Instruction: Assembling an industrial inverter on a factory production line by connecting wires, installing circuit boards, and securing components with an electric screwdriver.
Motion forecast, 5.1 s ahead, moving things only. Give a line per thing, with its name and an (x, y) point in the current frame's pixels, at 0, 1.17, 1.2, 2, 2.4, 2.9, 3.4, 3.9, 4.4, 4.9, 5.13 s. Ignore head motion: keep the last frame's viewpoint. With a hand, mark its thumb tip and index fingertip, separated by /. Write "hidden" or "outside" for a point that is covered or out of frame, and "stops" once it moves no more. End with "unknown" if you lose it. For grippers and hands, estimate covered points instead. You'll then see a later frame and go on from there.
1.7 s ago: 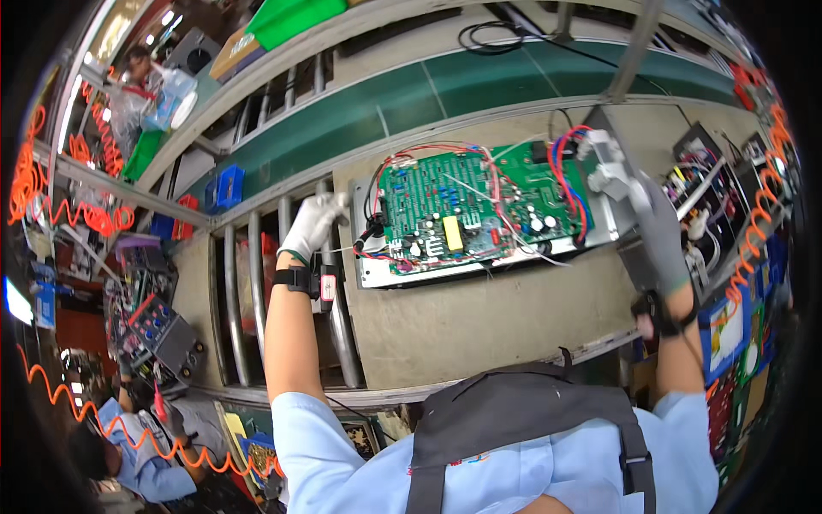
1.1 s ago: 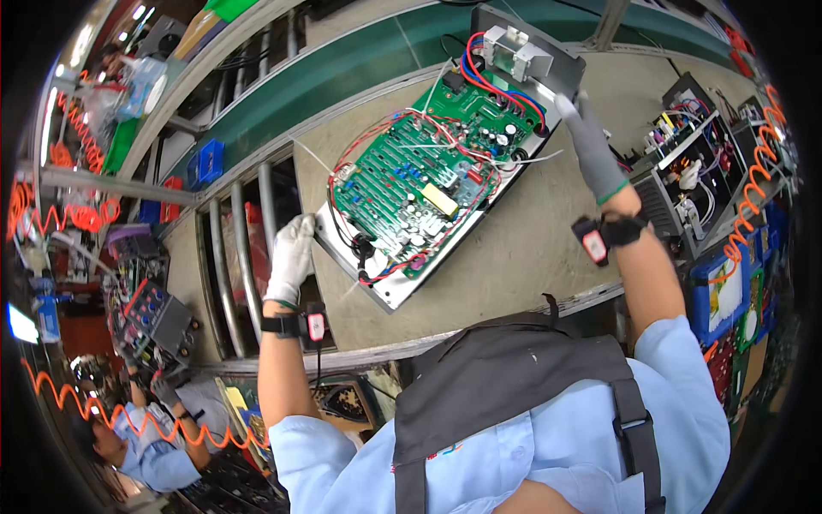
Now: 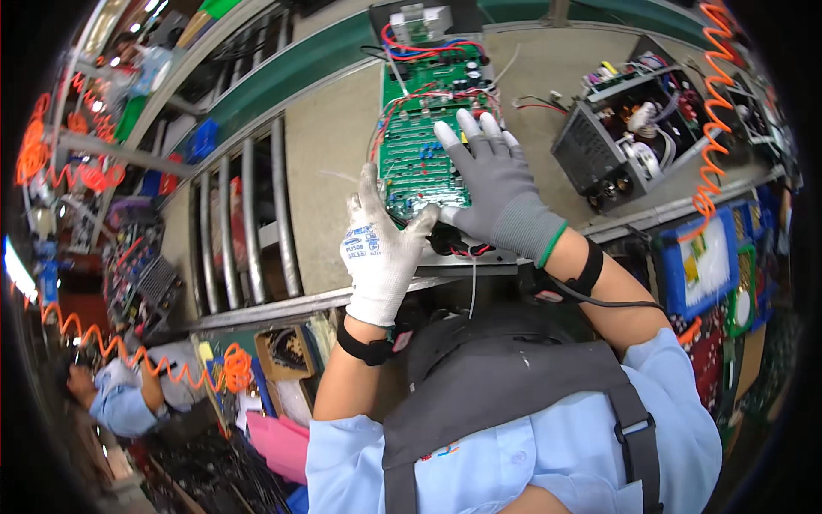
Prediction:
inverter chassis with green circuit boards: (434, 135) (442, 154) stops
control panel with green board and ribbon cable: hidden outside outside outside outside outside (414, 346) (434, 314) (403, 310) (422, 309) (421, 306)
left hand: (437, 207)/(366, 162) (307, 456)/(282, 461) (315, 472)/(293, 478) outside outside (372, 510)/(374, 491) (377, 315)/(380, 319) (366, 296)/(366, 298) (406, 230)/(418, 225) (383, 294)/(396, 265) (382, 294)/(396, 260)
right hand: (445, 199)/(447, 124) (327, 405)/(315, 387) (329, 404)/(319, 388) (390, 500)/(375, 487) (381, 511)/(353, 502) (419, 500)/outside (488, 355)/(461, 323) (505, 309)/(495, 255) (437, 258)/(423, 243) (458, 233)/(453, 213) (469, 229)/(459, 208)

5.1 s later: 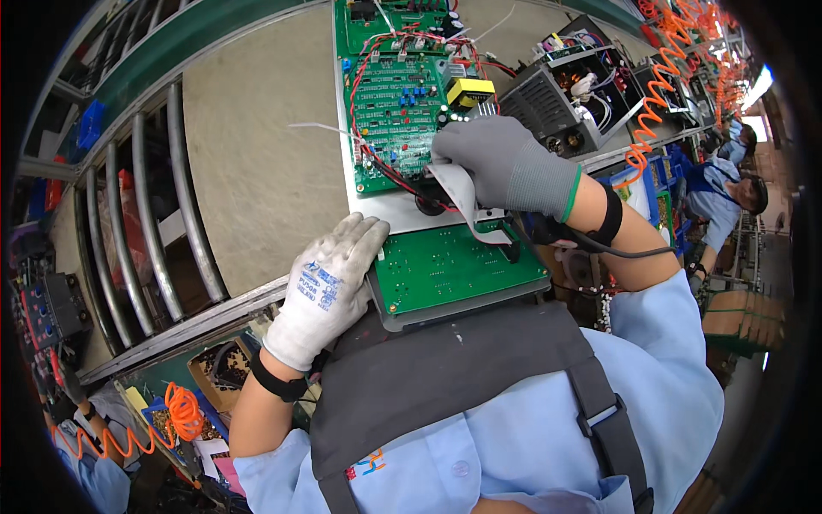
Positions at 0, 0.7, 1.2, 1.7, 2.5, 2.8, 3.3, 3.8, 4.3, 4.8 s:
control panel with green board and ribbon cable: (456, 271) (429, 228) (430, 220) (428, 243) (428, 233) (471, 248) (498, 240) (501, 217) (527, 148) (523, 145)
left hand: (365, 271)/(383, 226) (369, 282)/(382, 226) (365, 279)/(381, 228) (364, 265)/(385, 227) (370, 267)/(385, 219) (352, 257)/(374, 224) (364, 267)/(373, 228) (372, 239)/(357, 214) (419, 181)/(444, 187) (343, 312)/(328, 302)
right hand: (457, 182)/(447, 159) (472, 187)/(461, 171) (460, 191)/(461, 178) (453, 169)/(450, 152) (448, 182)/(449, 163) (537, 81)/(527, 65) (482, 257)/(494, 190) (486, 256)/(496, 178) (552, 144)/(536, 122) (556, 152)/(557, 127)

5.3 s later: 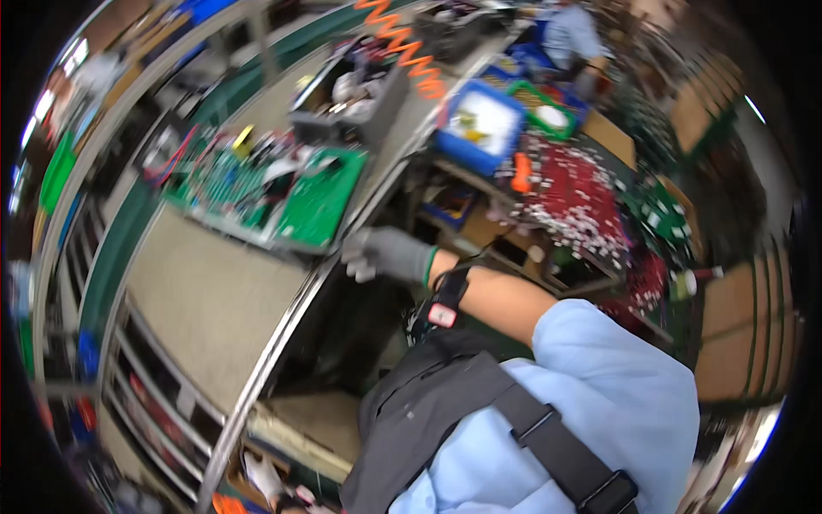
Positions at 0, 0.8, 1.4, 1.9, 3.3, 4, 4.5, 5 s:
control panel with green board and ribbon cable: (321, 197) (321, 197) (321, 197) (321, 197) (256, 173) (302, 224) (285, 190) (269, 187)
orange and black electric screwdriver: (521, 168) (525, 164) (521, 231) (493, 243) (495, 231) (485, 231) (485, 228) (441, 218)
left hand: (264, 454)/(250, 448) (336, 325)/(329, 320) (368, 188)/(379, 193) (323, 252)/(335, 256) (249, 178)/(244, 164) (282, 230)/(271, 216) (271, 195)/(265, 184) (258, 193)/(254, 182)
right hand: (359, 245)/(360, 251) (518, 171)/(520, 170) (547, 266)/(534, 228) (535, 261)/(509, 223) (523, 276)/(501, 252) (511, 274)/(493, 255) (511, 273)/(493, 252) (467, 259)/(451, 233)

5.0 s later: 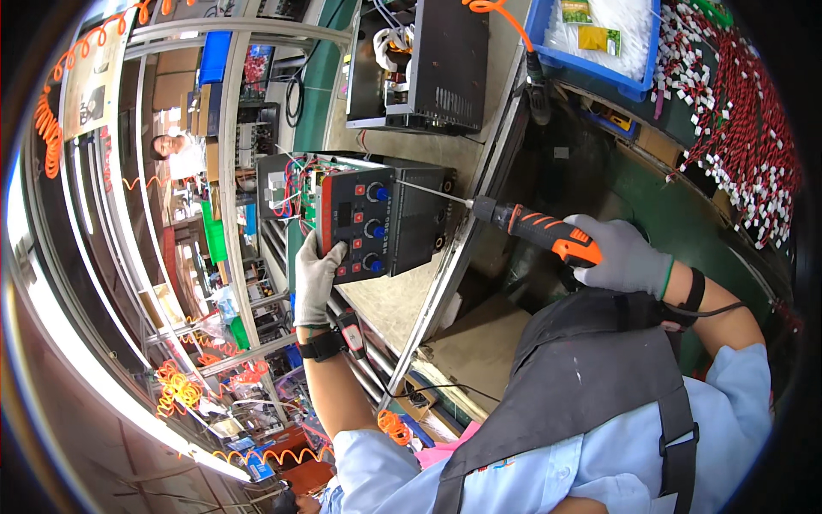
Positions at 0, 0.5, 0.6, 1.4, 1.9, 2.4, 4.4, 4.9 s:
control panel with green board and ribbon cable: (356, 224) (354, 225) (355, 226) (355, 241) stops
orange and black electric screwdriver: (539, 230) (533, 237) (534, 235) (526, 263) (552, 319) (563, 302) (514, 329) (500, 329)
left hand: (343, 244)/(339, 231) (340, 245)/(337, 232) (339, 246)/(336, 233) (321, 278)/(303, 263) (431, 374)/(426, 371) (419, 388)/(419, 385) (397, 295)/(404, 287) (401, 276)/(396, 268)
right hand: (583, 273)/(571, 227) (556, 260)/(554, 244) (550, 245)/(554, 255) (564, 317)/(552, 277) (583, 360)/(570, 312) (592, 346)/(576, 299) (537, 383)/(536, 320) (510, 376)/(519, 325)

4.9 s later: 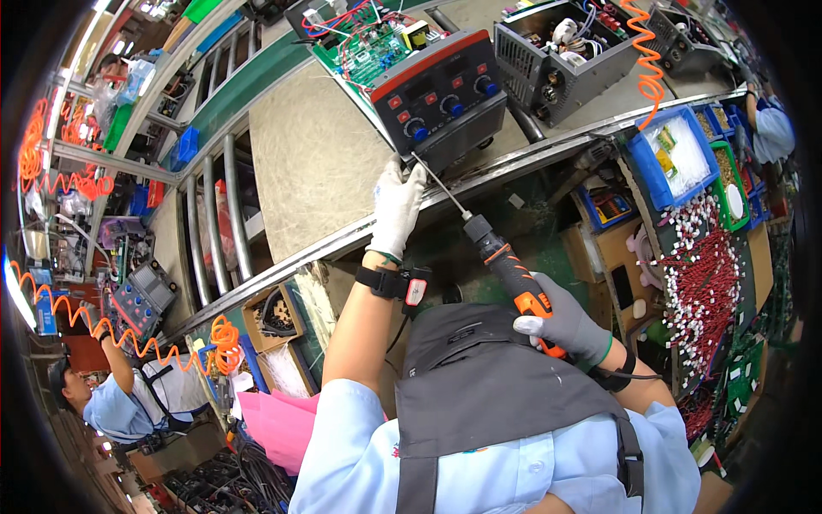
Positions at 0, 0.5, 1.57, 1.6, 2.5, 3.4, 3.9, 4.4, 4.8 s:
orange and black electric screwdriver: (512, 276) (508, 280) (650, 275) (661, 276) hidden hidden hidden hidden (689, 229)
orange-handled hand tool with black shaft: hidden hidden hidden hidden hidden (230, 436) (211, 424) (182, 404) (389, 311)
left hand: (422, 163)/(406, 154) (428, 167)/(410, 148) (400, 217)/(391, 203) (397, 224)/(389, 212) (250, 418)/(250, 416) (242, 425)/(240, 416) (241, 432)/(239, 428) (164, 409)/(165, 402) (302, 306)/(316, 281)
right hand: (514, 327)/(518, 285) (512, 326)/(504, 302) (618, 307)/(623, 285) (634, 293)/(644, 278) (643, 190)/(647, 171) (561, 226)/(566, 213) (543, 219)/(545, 211) (384, 279)/(378, 252) (408, 340)/(413, 311)

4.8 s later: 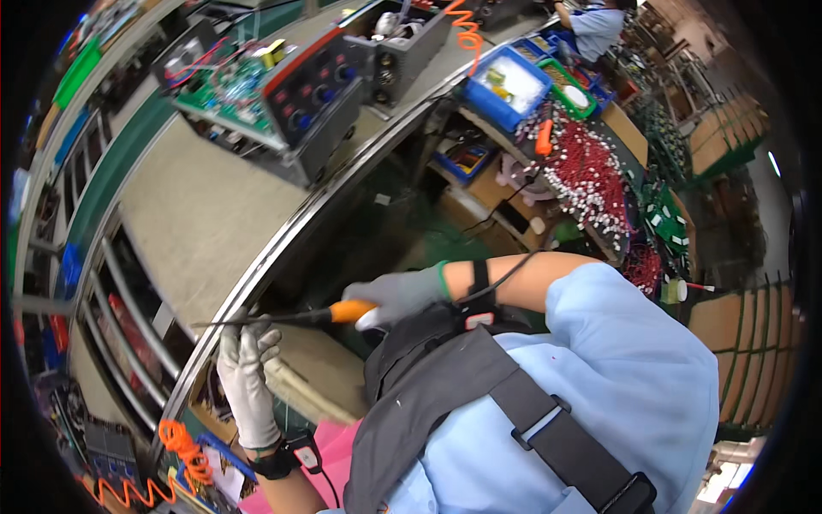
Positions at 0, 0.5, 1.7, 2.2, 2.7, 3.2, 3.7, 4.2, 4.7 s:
inverter chassis with green circuit boards: (244, 96) (244, 96) (243, 95) (177, 162) stops
control panel with green board and ribbon cable: (312, 90) (312, 90) (306, 88) (204, 183) stops
orange-handled hand tool with black shaft: (327, 314) (478, 192) hidden hidden hidden hidden hidden hidden hidden
beige pallet board: (225, 199) (225, 199) (225, 199) (245, 151) (220, 185) (213, 179) (207, 237) stops
left hand: (246, 334)/(247, 309) (356, 287)/(343, 294) (306, 170)/(290, 174) (216, 252)/(219, 271) (216, 267)/(197, 304) (225, 269)/(214, 269) (232, 216)/(228, 211) (270, 263)/(261, 263) (268, 400)/(265, 409)
right hand: (361, 327)/(349, 305) (469, 199)/(469, 209) (326, 109)/(342, 75) (348, 144)/(335, 150) (406, 123)/(403, 122) (348, 146)/(343, 143) (511, 169)/(515, 175) (443, 162)/(436, 159) (374, 192)/(366, 192)

